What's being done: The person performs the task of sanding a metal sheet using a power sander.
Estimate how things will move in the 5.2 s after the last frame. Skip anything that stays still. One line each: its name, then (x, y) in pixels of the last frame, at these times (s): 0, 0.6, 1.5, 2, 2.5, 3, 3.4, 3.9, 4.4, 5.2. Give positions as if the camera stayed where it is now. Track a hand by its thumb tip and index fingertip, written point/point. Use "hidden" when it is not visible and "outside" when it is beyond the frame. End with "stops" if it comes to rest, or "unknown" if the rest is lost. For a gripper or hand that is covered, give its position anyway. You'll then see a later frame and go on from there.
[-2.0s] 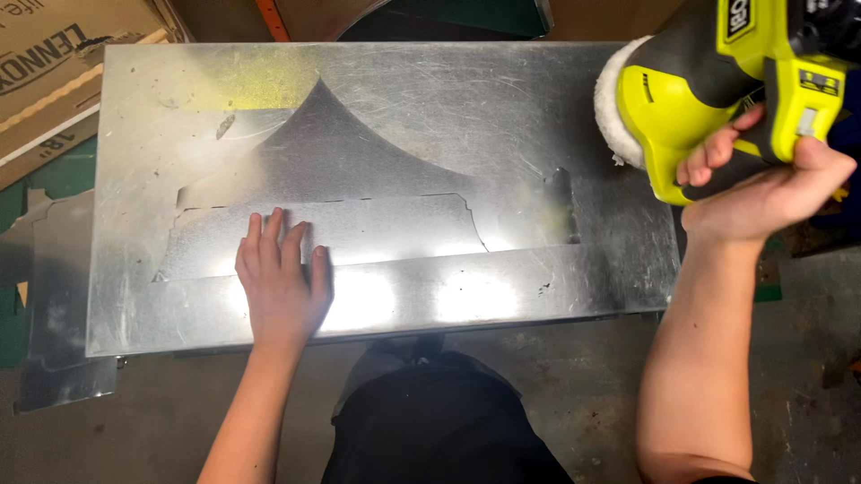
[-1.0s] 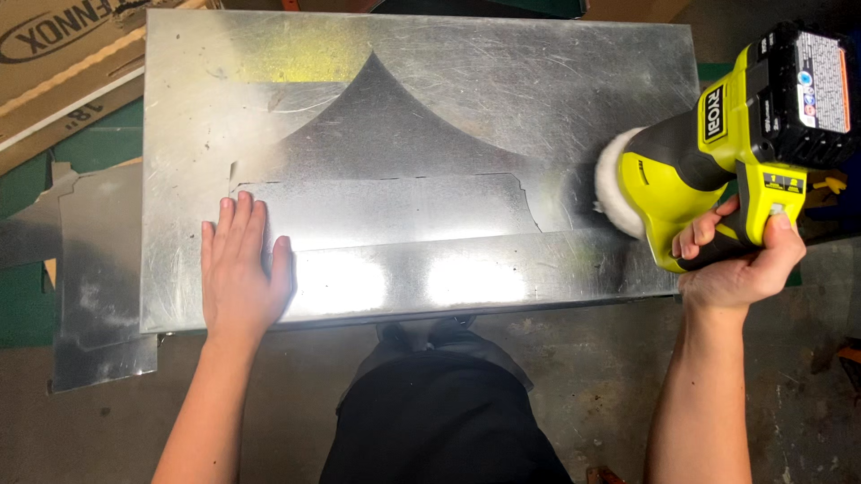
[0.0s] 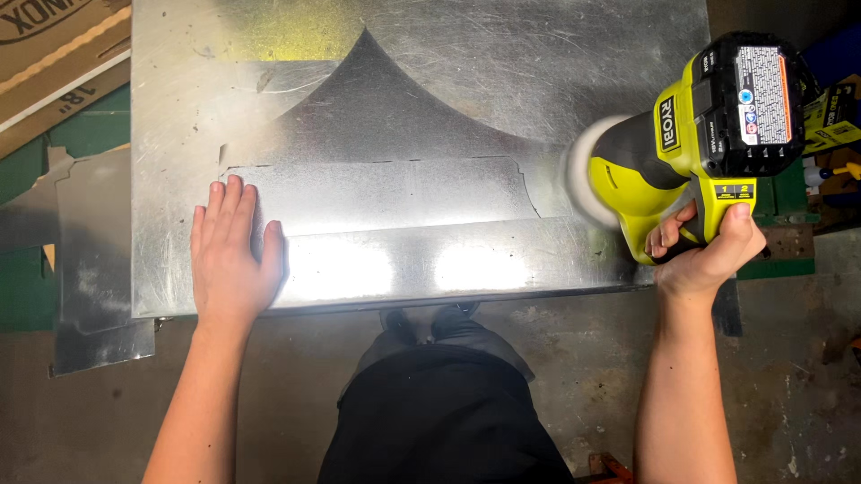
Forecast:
lime green Ryobi power sander: (683, 148) (656, 140) (603, 130) (578, 125) (552, 127) (508, 105) (474, 104) (437, 93) (410, 80) (352, 38)
left hand: (272, 227)/(250, 187) (272, 227)/(250, 186) (157, 230)/(159, 201) (170, 227)/(163, 205) (197, 229)/(180, 208) (203, 228)/(178, 209) (204, 228)/(177, 210) (204, 228)/(177, 209) (203, 228)/(177, 209) (193, 230)/(178, 211)
right hand: (737, 209)/(680, 221) (716, 202)/(658, 216) (655, 188)/(616, 207) (629, 184)/(594, 204) (606, 185)/(575, 206) (565, 154)/(529, 186) (531, 151)/(501, 185) (492, 134)/(470, 172) (464, 115)/(444, 151) (398, 53)/(396, 93)

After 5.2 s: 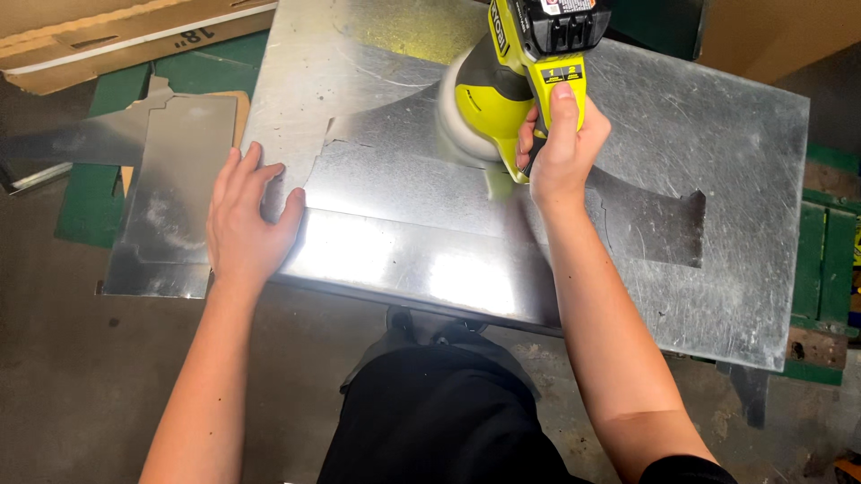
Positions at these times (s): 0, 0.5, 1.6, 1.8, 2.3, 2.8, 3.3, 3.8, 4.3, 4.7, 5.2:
lime green Ryobi power sander: (518, 60) (516, 27) (467, 57) (456, 70) (424, 88) (400, 99) (368, 110) (344, 118) (348, 116) (342, 122) (319, 128)
left hand: (295, 194)/(285, 173) (296, 194)/(286, 172) (301, 195)/(282, 170) (300, 194)/(282, 170) (299, 194)/(281, 169) (301, 194)/(282, 170) (301, 193)/(282, 171) (297, 195)/(292, 181) (301, 196)/(287, 175) (267, 187)/(275, 170) (254, 192)/(271, 171)
right hand: (562, 86)/(535, 119) (559, 53)/(530, 89) (508, 95)/(482, 134) (498, 105)/(474, 143) (464, 129)/(444, 169) (439, 147)/(422, 184) (407, 163)/(395, 193) (386, 170)/(378, 199) (391, 168)/(381, 199) (385, 174)/(378, 205) (367, 178)/(363, 209)

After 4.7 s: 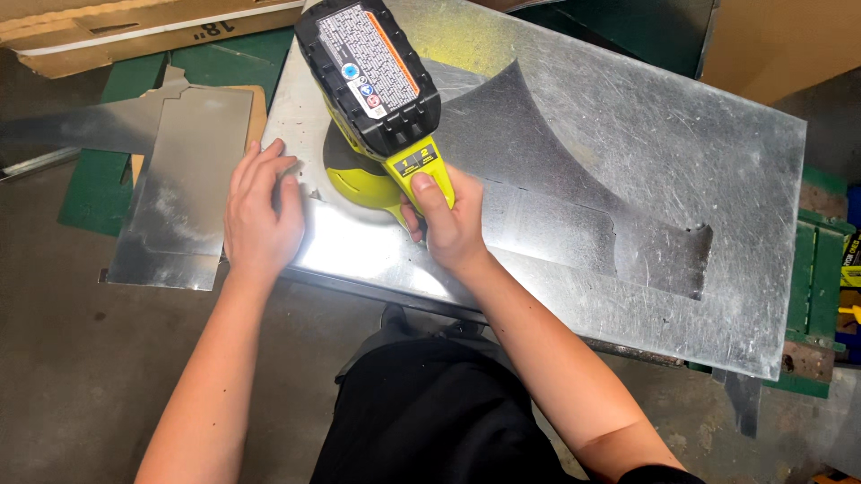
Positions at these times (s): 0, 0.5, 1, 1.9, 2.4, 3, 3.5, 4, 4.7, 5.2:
lime green Ryobi power sander: (377, 118) (354, 123) (400, 90) (426, 65) (429, 57) (420, 51) (408, 58) (364, 73) (436, 88) (477, 94)
left hand: (289, 180)/(296, 164) (274, 185)/(292, 165) (291, 188)/(305, 159) (309, 195)/(331, 176) stops
right hand: (416, 171)/(405, 202) (399, 174)/(390, 205) (440, 142)/(423, 177) (461, 106)/(442, 147) (467, 90)/(441, 131) (458, 92)/(446, 121) (443, 90)/(421, 131) (401, 105)/(383, 147) (475, 130)/(450, 166) (518, 138)/(489, 175)

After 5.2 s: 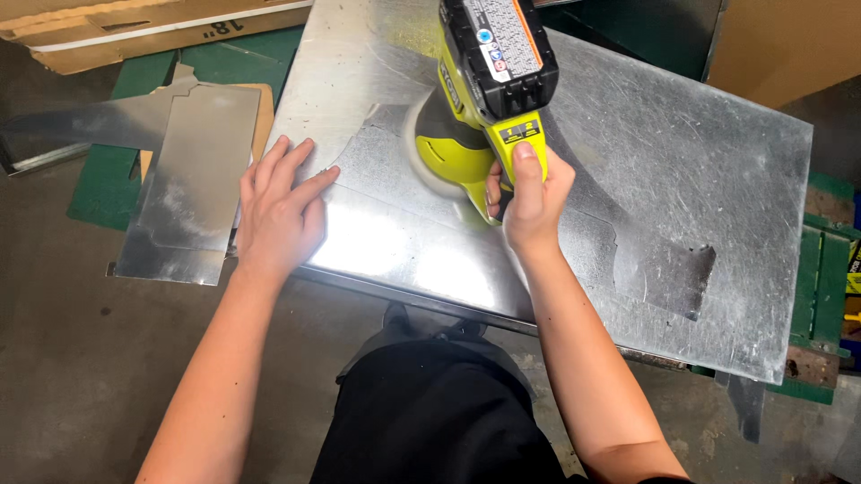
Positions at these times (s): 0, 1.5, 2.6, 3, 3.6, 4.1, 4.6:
lime green Ryobi power sander: (482, 94) (585, 135) (555, 171) (560, 160) (526, 118) (539, 95) (556, 86)
thin pointed metal sheet: (498, 175) (526, 181) (529, 188) stops
left hand: (312, 194)/(337, 177) (416, 200)/(421, 183) stops
right hand: (521, 138)/(492, 174) (619, 186)/(581, 212) (586, 234)/(554, 256) (593, 218)/(557, 242) (561, 159)/(529, 186) (569, 124)/(534, 156) (595, 111)/(560, 142)

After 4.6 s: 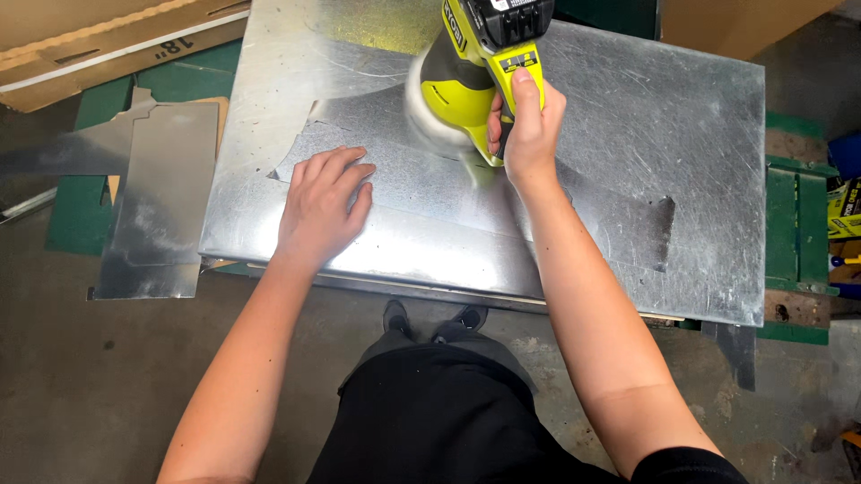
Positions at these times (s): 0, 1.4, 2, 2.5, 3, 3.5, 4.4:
lime green Ryobi power sander: (482, 54) (499, 86) (517, 124) (577, 142) (628, 172) (652, 191) (717, 216)
thin pointed metal sheet: (453, 153) (456, 152) (461, 155) (465, 158) (467, 159) (473, 161) (494, 171)
left hand: (366, 186)/(373, 171) (379, 187)/(378, 165) (379, 187)/(379, 164) (379, 188)/(377, 164) (379, 188)/(377, 165) (384, 189)/(379, 165) (414, 189)/(400, 151)
right hand: (521, 72)/(497, 109) (541, 126)/(513, 160) (561, 174)/(532, 201) (612, 201)/(576, 223) (669, 234)/(623, 252) (691, 255)/(643, 274) (754, 278)/(704, 295)

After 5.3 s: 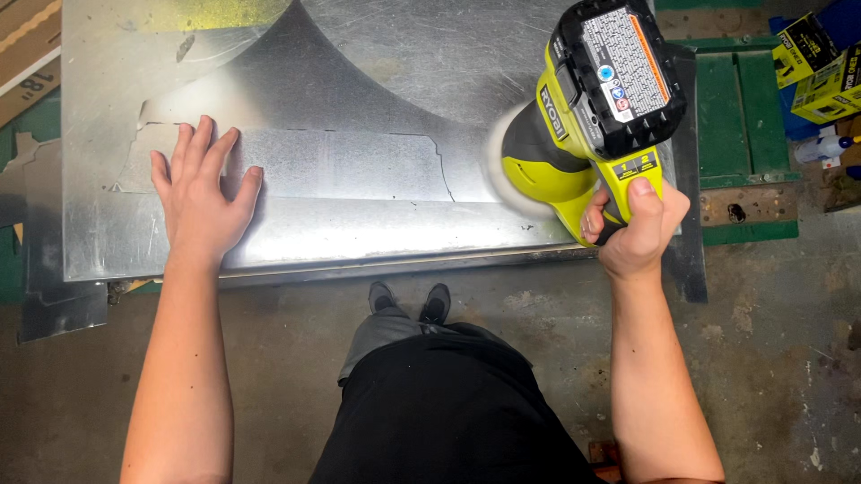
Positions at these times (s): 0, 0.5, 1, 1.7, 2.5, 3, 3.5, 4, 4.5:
lime green Ryobi power sander: (587, 121) (539, 117) (499, 98) (479, 114) (367, 90) (316, 82) (286, 74) (266, 53) (247, 32)
thin pointed metal sheet: (307, 132) (301, 130) (285, 134) (247, 132) stops
left hand: (256, 172)/(238, 136) (260, 169)/(237, 134) (242, 173)/(227, 143) (156, 184)/(158, 156) (168, 184)/(158, 156) (167, 185)/(157, 156) (167, 185)/(156, 156) (167, 186)/(156, 157) (154, 186)/(149, 156)
right hand: (633, 183)/(600, 200) (589, 173)/(556, 205) (551, 151)/(521, 182) (520, 180)/(499, 197) (411, 142)/(396, 174) (359, 130)/(354, 167) (329, 118)/(329, 158) (306, 84)/(312, 128) (282, 39)/(299, 81)

